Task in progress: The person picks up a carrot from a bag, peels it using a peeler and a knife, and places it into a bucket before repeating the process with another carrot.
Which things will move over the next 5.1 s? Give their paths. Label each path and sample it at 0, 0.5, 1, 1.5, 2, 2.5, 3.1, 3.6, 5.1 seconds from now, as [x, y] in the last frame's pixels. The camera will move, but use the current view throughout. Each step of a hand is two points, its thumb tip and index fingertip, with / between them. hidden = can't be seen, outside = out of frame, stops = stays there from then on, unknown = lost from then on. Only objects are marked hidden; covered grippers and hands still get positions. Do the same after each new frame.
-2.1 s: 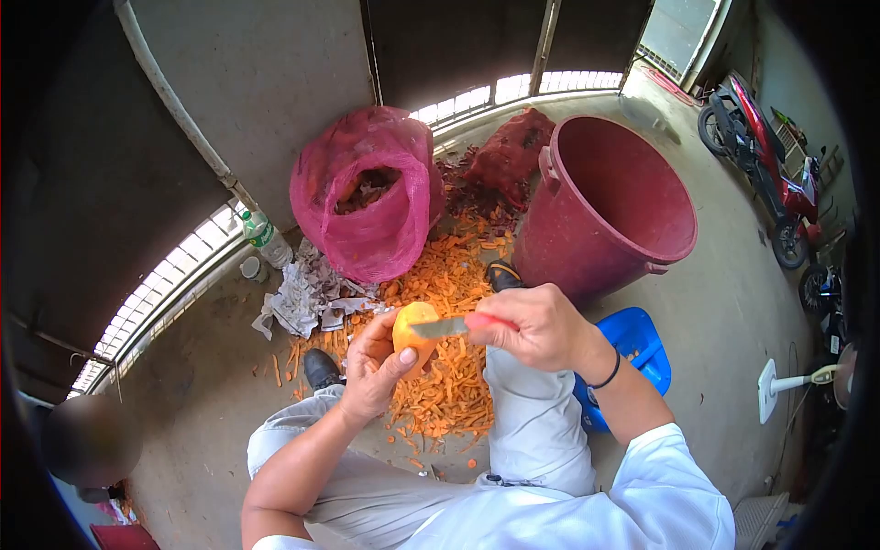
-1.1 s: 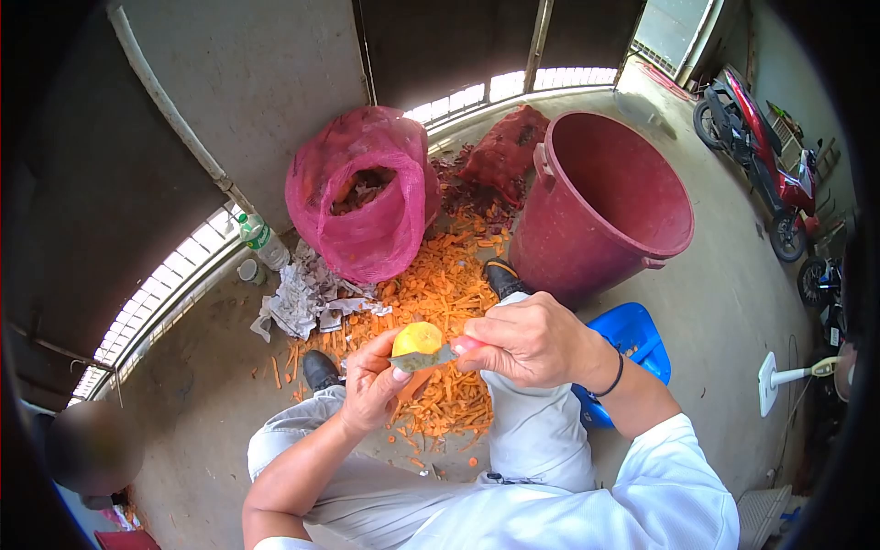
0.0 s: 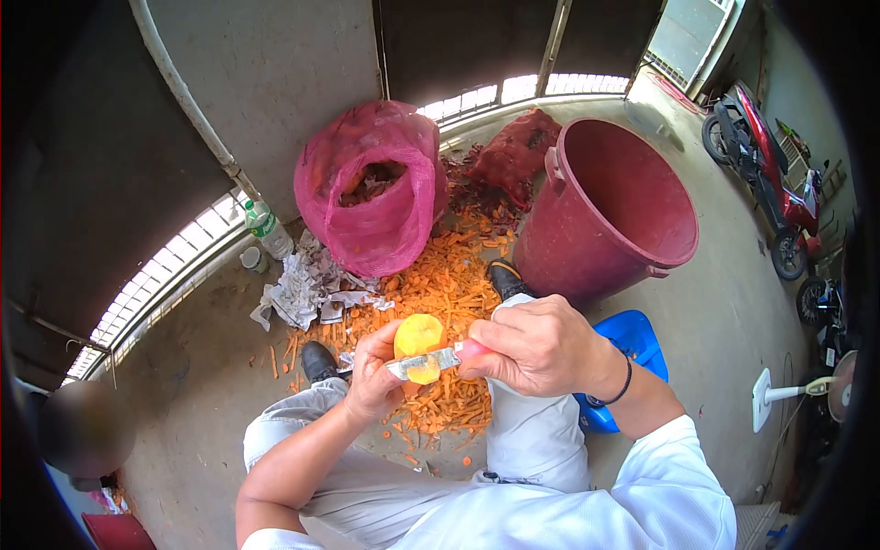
long peeled carrot: [418, 348] [421, 354] [420, 353] [427, 346] [418, 348] [431, 358] [427, 342] [429, 338] [419, 325]
red-handled knife: [455, 353] [458, 345] [478, 310] [458, 351] [481, 296] [478, 285] [476, 318] [466, 333] [449, 260]
left hand: [404, 368]/[427, 324] [402, 368]/[435, 334] [401, 362]/[438, 334] [425, 364]/[442, 329] [407, 368]/[431, 330] [437, 385]/[439, 338] [445, 368]/[425, 324] [445, 360]/[416, 320] [425, 341]/[422, 289]
right hand: [466, 373]/[477, 340] [475, 362]/[487, 338] [489, 321]/[493, 312] [469, 368]/[489, 346] [491, 306]/[496, 304] [486, 296]/[500, 295] [484, 328]/[501, 319] [475, 342]/[490, 330] [427, 289]/[420, 268]

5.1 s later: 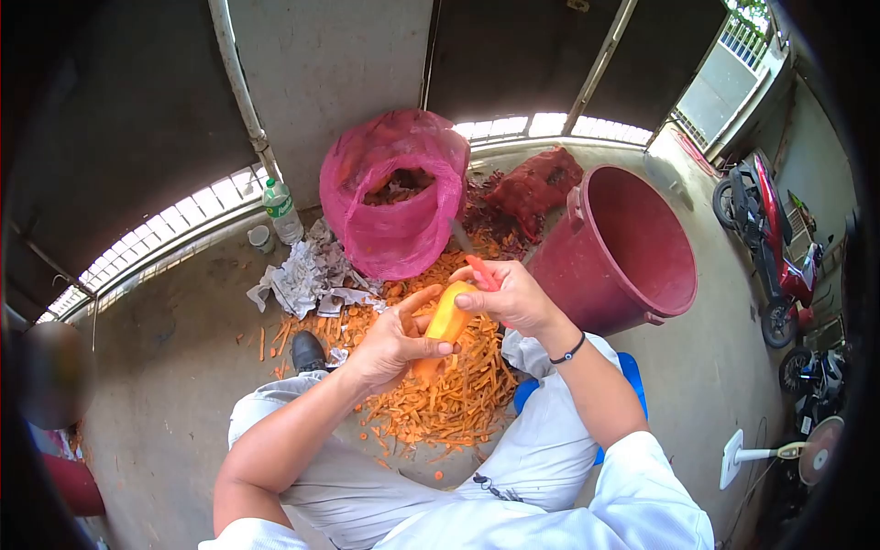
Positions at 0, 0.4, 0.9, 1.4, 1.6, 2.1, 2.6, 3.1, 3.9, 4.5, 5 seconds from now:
long peeled carrot: [444, 327] [479, 273] [446, 268] [472, 271] [553, 256] [644, 269] hidden hidden hidden hidden hidden
red-handled knife: [483, 272] [528, 241] [488, 276] [557, 246] [569, 242] [536, 243] [585, 223] [635, 375] hidden hidden hidden
short stubby carrot: hidden [423, 331] [423, 331] [423, 331] [423, 331] [423, 331] [423, 331] [430, 314] [450, 264] [407, 270] [411, 281]
orange peeler: [590, 416] [590, 416] [590, 416] [590, 416] [590, 416] [590, 416] [590, 416] [590, 416] [600, 403] [461, 250] [481, 272]
left hand: [451, 343]/[450, 294] [418, 302]/[413, 296] [439, 259]/[441, 251] [458, 251]/[490, 253] [537, 227]/[574, 246] [634, 263]/[644, 259] [458, 257]/[447, 256] [432, 331]/[412, 307] [438, 275]/[444, 239] [391, 260]/[421, 246] [422, 315]/[422, 254]
right hand: [459, 295]/[452, 275] [507, 248]/[505, 251] [470, 279]/[455, 299] [543, 238]/[530, 249] [556, 231]/[547, 243] [518, 248]/[522, 255] [587, 231]/[566, 233] [633, 386]/[641, 378] [594, 405]/[607, 393] [474, 269]/[462, 246] [496, 277]/[486, 249]

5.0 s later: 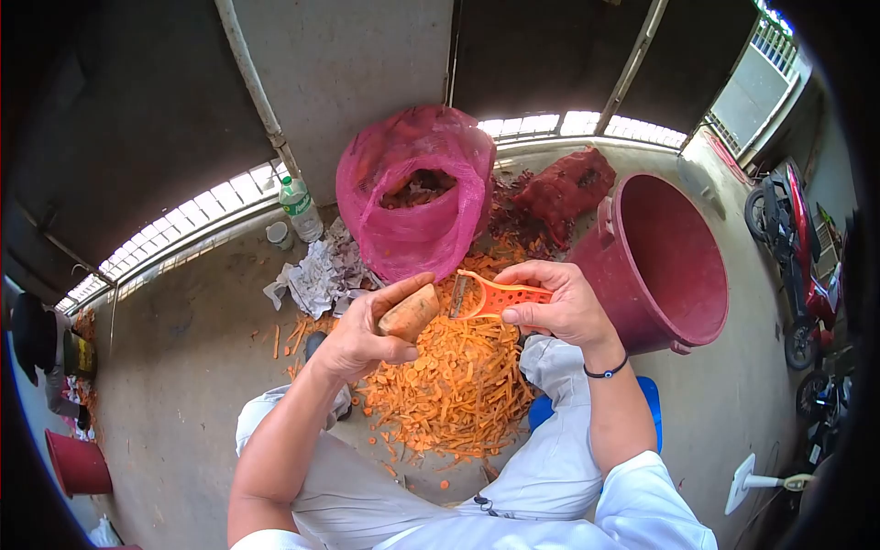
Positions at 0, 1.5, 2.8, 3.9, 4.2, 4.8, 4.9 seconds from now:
short stubby carrot: [410, 313] [412, 349] [423, 353] [420, 363] [421, 369] [404, 370] [403, 365]
orange peeler: [495, 297] [461, 328] [439, 352] [443, 365] [444, 365] [457, 342] [485, 314]
left hand: [416, 357]/[426, 280] [375, 316]/[410, 311] [392, 322]/[426, 322] [393, 333]/[429, 327] [408, 342]/[432, 340] [390, 340]/[417, 335] [383, 336]/[411, 331]
right hand: [505, 316]/[498, 281] [475, 334]/[472, 314] [452, 366]/[450, 343] [459, 374]/[454, 353] [456, 373]/[453, 351] [467, 349]/[465, 331] [493, 319]/[491, 306]

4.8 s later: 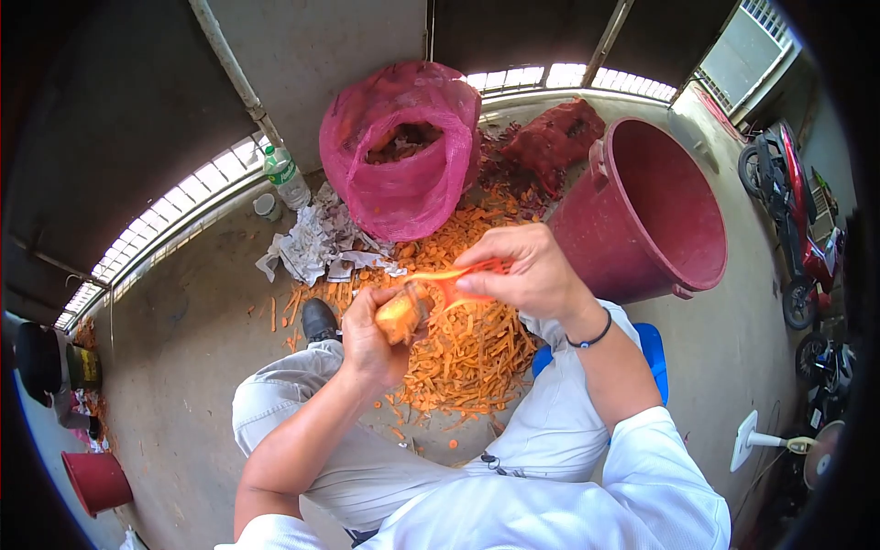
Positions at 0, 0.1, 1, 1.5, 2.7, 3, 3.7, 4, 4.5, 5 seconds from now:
short stubby carrot: [399, 315] [397, 309] [399, 301] [413, 296] [399, 311] [410, 309] [409, 308] [410, 313] [405, 304] [397, 313]
orange peeler: [454, 285] [481, 254] [461, 293] [439, 302] [505, 228] [438, 313] [443, 310] [434, 313] [466, 276] [457, 278]
left hand: [382, 288]/[411, 281] [376, 285]/[405, 278] [379, 273]/[406, 269] [397, 272]/[419, 266] [387, 285]/[403, 281] [396, 284]/[409, 277] [392, 277]/[418, 279] [383, 283]/[412, 281] [390, 278]/[412, 283] [375, 290]/[400, 284]
right hand: [464, 287]/[461, 269] [489, 256]/[486, 242] [473, 296]/[465, 276] [452, 307]/[448, 286] [509, 233]/[508, 223] [453, 316]/[446, 297] [456, 306]/[451, 290] [451, 312]/[444, 293] [480, 270]/[477, 256] [466, 286]/[459, 269]

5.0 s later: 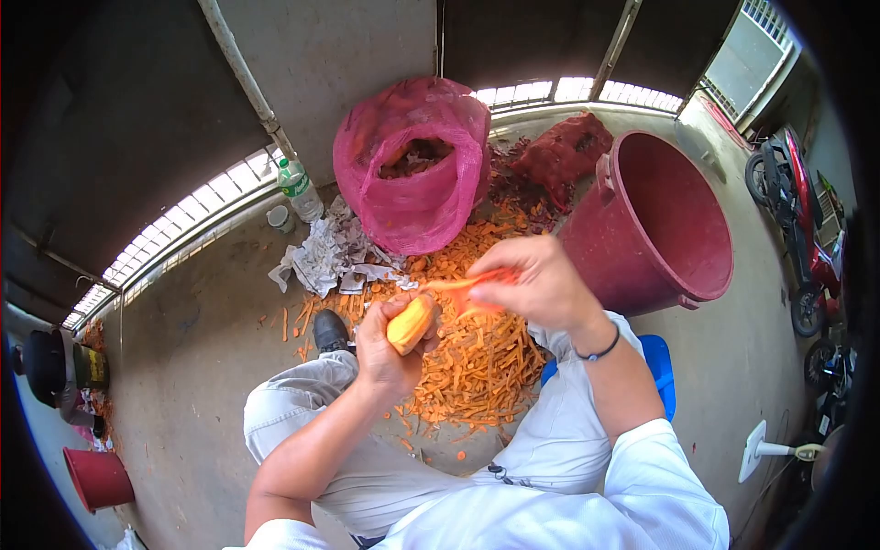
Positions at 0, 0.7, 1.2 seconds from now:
orange peeler: [467, 289] [442, 321] [513, 241]
right hand: [476, 297]/[470, 280] [452, 325]/[447, 307] [514, 245]/[512, 234]

